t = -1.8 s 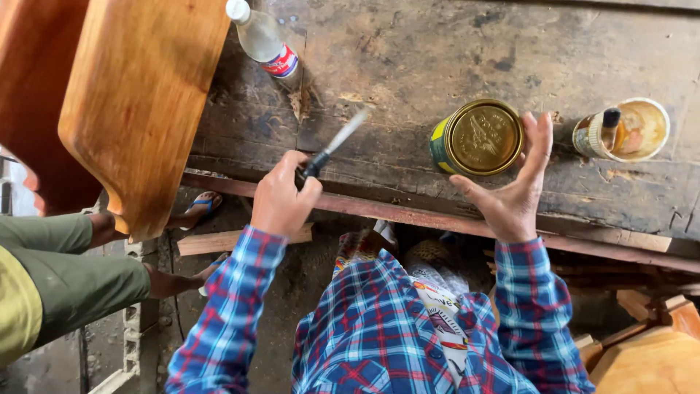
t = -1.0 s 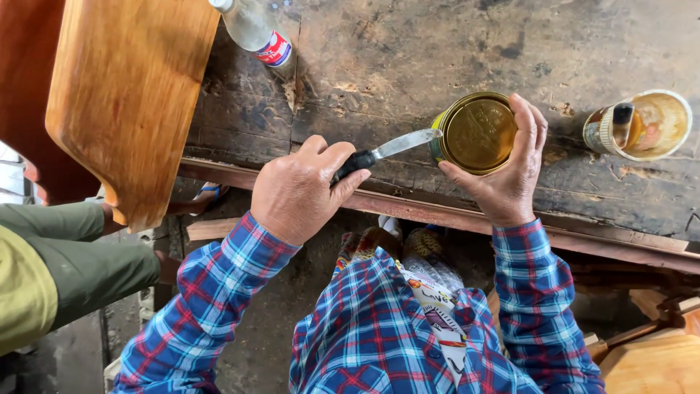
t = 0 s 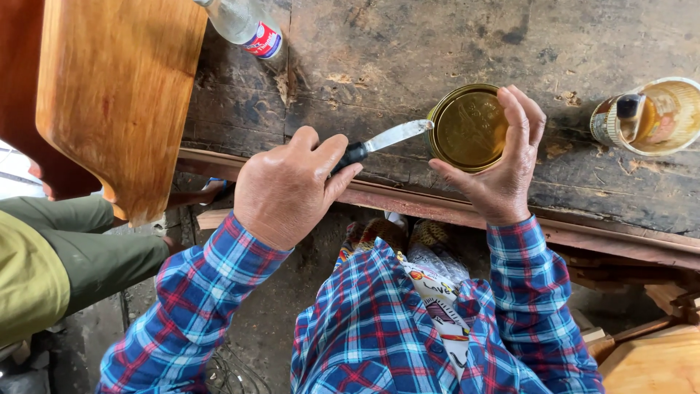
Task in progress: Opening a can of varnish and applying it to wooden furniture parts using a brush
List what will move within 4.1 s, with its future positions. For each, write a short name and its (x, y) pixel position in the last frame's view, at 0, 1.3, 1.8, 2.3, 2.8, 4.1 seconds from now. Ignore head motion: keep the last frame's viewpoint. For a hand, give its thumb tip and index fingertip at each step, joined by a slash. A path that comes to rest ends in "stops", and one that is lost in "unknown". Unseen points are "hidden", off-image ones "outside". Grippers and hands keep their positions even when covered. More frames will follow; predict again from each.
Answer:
yellow and green varnish can: (470, 129) (470, 127) (470, 129) (455, 128) (450, 125) (444, 129)
round gold can lid: (472, 128) (472, 126) (473, 128) (464, 126) (462, 124) (454, 126)
knife with black handle: (372, 144) (377, 147) (397, 131) (366, 147) (376, 155) (362, 152)
left hand: (358, 166)/(331, 161) (360, 169)/(333, 167) (357, 129)/(351, 146) (349, 167)/(341, 144) (358, 172)/(368, 170) (349, 171)/(341, 151)
right hand: (431, 159)/(500, 94) (431, 159)/(500, 94) (432, 161)/(496, 97) (429, 158)/(491, 91) (428, 157)/(496, 78) (420, 150)/(470, 76)

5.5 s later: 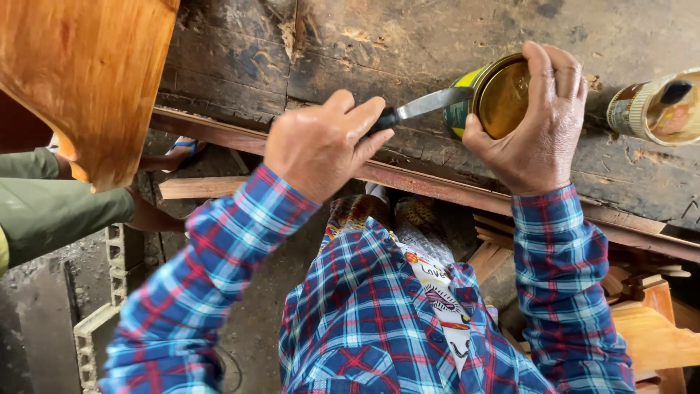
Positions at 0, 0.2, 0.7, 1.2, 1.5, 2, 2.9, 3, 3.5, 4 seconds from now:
yellow and green varnish can: (495, 100) (495, 101) (490, 119) (490, 121) (492, 115) (501, 116) stops
round gold can lid: (510, 97) (512, 100) (511, 119) (510, 121) (510, 117) (553, 101) (631, 207) (638, 215) outside outside
knife with black handle: (408, 112) (415, 95) (439, 120) (439, 123) (438, 123) (454, 123) (265, 67) (270, 62) (285, 68) (285, 68)
left hand: (390, 132)/(372, 112) (396, 114)/(378, 90) (437, 136)/(432, 109) (432, 137)/(427, 112) (430, 136)/(419, 110) (437, 138)/(426, 116) (265, 92)/(250, 78) (267, 87)/(254, 70) (288, 98)/(248, 61) (502, 174)/(440, 105)
right hand: (476, 116)/(525, 46) (474, 118)/(533, 44) (480, 153)/(510, 64) (465, 159)/(512, 63) (468, 147)/(514, 59) (532, 121)/(573, 39) (687, 242)/(653, 162) (692, 248)/(661, 174) (657, 176)/outside outside

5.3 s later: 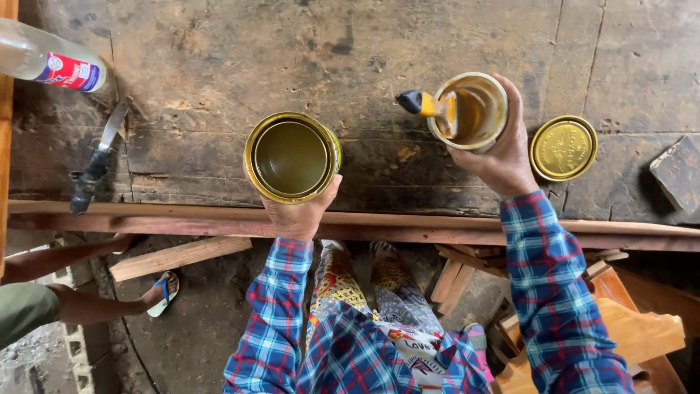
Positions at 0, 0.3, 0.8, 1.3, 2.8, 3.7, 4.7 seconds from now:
yellow and green varnish can: (293, 158) (289, 152) (314, 160) (347, 177) (369, 175) (367, 168) (270, 158)
stained white plastic cup: (469, 112) (462, 118) (431, 139) (420, 157) (416, 160) (427, 157) (505, 93)
paintbrush with yellow and black handle: (431, 107) (428, 83) (396, 93) (396, 108) (393, 113) (414, 105) (513, 40)
left hand: (333, 173)/(264, 141) (325, 179)/(274, 145) (358, 195)/(284, 138) (357, 218)/(311, 144) (362, 212)/(343, 136) (368, 213)/(331, 135) (313, 187)/(241, 151)
right hand: (438, 150)/(488, 73) (428, 153)/(478, 90) (391, 156)/(451, 115) (386, 167)/(447, 142) (394, 161)/(446, 148) (393, 161)/(454, 146) (446, 95)/(535, 84)

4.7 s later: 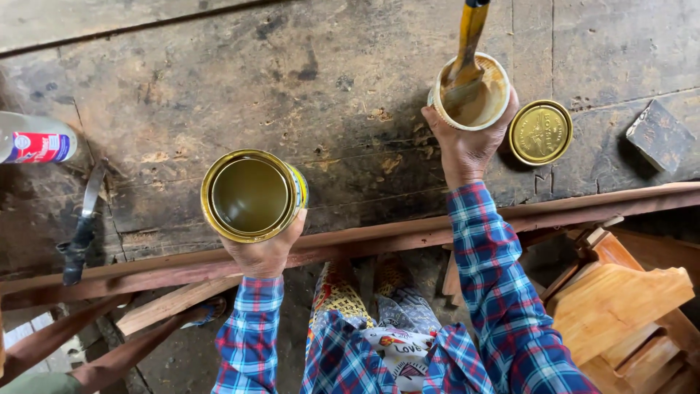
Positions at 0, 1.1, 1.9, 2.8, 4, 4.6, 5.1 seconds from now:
yellow and green varnish can: (255, 195) (256, 195) (258, 200) (254, 201) (346, 184) (378, 185) (398, 189)
round gold can lid: (539, 132) (541, 125) (313, 221) (255, 215) (561, 145) (573, 132) (573, 132)
left hand: (304, 214)/(224, 194) (239, 213)/(249, 182) (293, 239)/(200, 194) (299, 219)/(215, 183) (385, 210)/(315, 168) (412, 215)/(344, 162) (431, 213)/(365, 163)
right hand: (417, 103)/(500, 79) (513, 135)/(561, 97) (305, 252)/(312, 174) (251, 247)/(226, 177) (526, 157)/(571, 117) (513, 149)/(571, 104) (483, 150)/(561, 69)

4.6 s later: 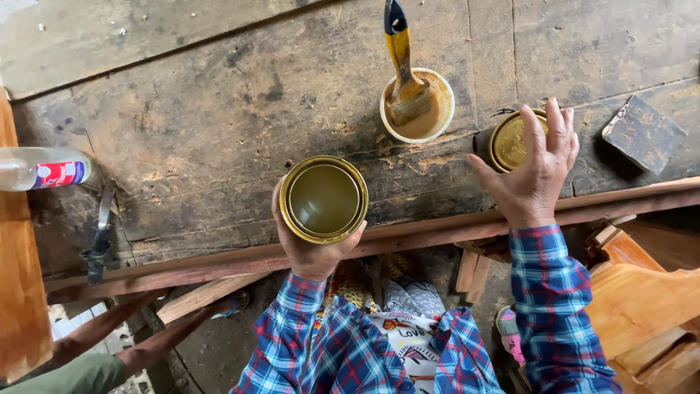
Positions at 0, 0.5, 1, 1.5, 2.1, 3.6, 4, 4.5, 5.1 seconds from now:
yellow and green varnish can: (324, 200) (341, 203) (362, 184) (368, 174) (319, 195) (359, 204) (361, 202) (361, 200) (366, 190)
stained white plastic cup: (417, 106) (417, 106) (407, 106) (409, 122) (453, 133) (400, 159) (399, 160) (398, 160) (412, 142)
paintbrush with yellow and black handle: (401, 60) (401, 60) (393, 61) (402, 74) (466, 77) (396, 114) (394, 115) (393, 116) (415, 99)
left hand: (363, 226)/(287, 181) (377, 224)/(306, 182) (383, 216)/(320, 161) (386, 210)/(329, 150) (359, 217)/(284, 174) (366, 245)/(333, 167) (371, 241)/(331, 166) (369, 242)/(333, 162) (381, 234)/(331, 159)
right hand: (470, 156)/(522, 111) (431, 161)/(492, 82) (385, 136)/(423, 75) (385, 142)/(430, 97) (412, 147)/(483, 105) (373, 175)/(424, 135) (378, 176)/(423, 136) (379, 177)/(426, 137) (388, 158)/(441, 120)

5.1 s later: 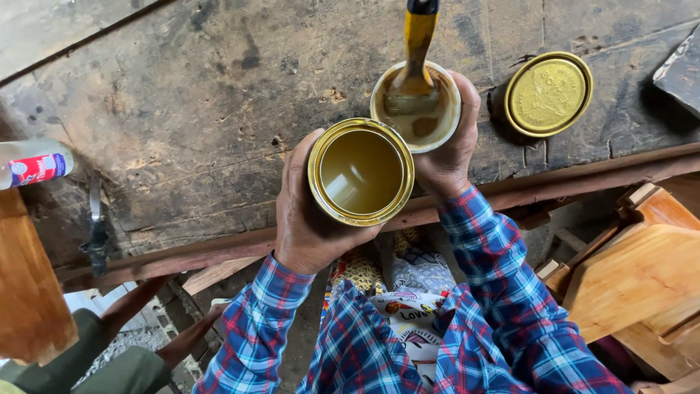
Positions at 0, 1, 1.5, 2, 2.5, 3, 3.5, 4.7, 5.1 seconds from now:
yellow and green varnish can: (360, 172) (231, 203) (234, 207) (220, 210) (223, 207) (208, 215) (223, 207) (234, 199) (230, 197)
round gold can lid: (548, 94) (548, 94) (548, 94) (555, 88) (338, 214) (169, 243) (187, 232) (200, 221) (196, 222)
stained white plastic cup: (416, 106) (476, 34) (475, 28) stops
paintbrush with yellow and black handle: (417, 53) outside (493, 0) stops
left hand: (382, 221)/(317, 138) (283, 216)/(184, 208) (286, 222)/(199, 234) (272, 224)/(171, 207) (210, 259)/(168, 217) (183, 226)/(154, 186) (198, 226)/(165, 179) (202, 211)/(187, 172) (208, 207)/(181, 178)
right hand: (388, 129)/(449, 78) (421, 64)/(518, 12) (437, 79)/(566, 30) (521, 92)/(551, 87) (341, 221)/(347, 169) (200, 261)/(144, 211) (207, 224)/(215, 176) (231, 199)/(230, 171) (234, 232)/(235, 178)

